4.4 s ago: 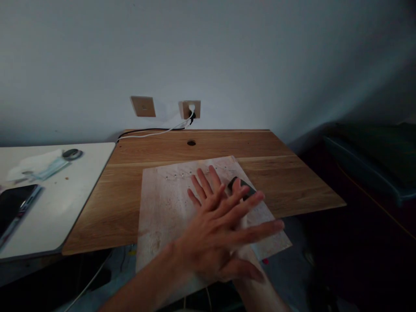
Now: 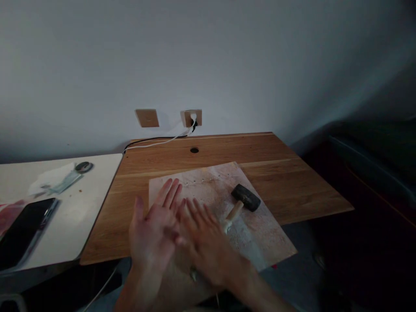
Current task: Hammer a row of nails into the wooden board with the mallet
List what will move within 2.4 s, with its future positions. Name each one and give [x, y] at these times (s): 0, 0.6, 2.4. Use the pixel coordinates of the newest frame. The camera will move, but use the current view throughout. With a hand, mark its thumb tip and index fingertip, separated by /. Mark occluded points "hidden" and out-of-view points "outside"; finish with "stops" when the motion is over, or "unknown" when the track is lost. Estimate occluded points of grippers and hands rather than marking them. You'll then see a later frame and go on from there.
left hand: [140, 191]/[169, 179] [133, 174]/[156, 170] [34, 159]/[21, 176]
right hand: [170, 254]/[172, 211] [182, 230]/[182, 203] [199, 223]/[194, 206]

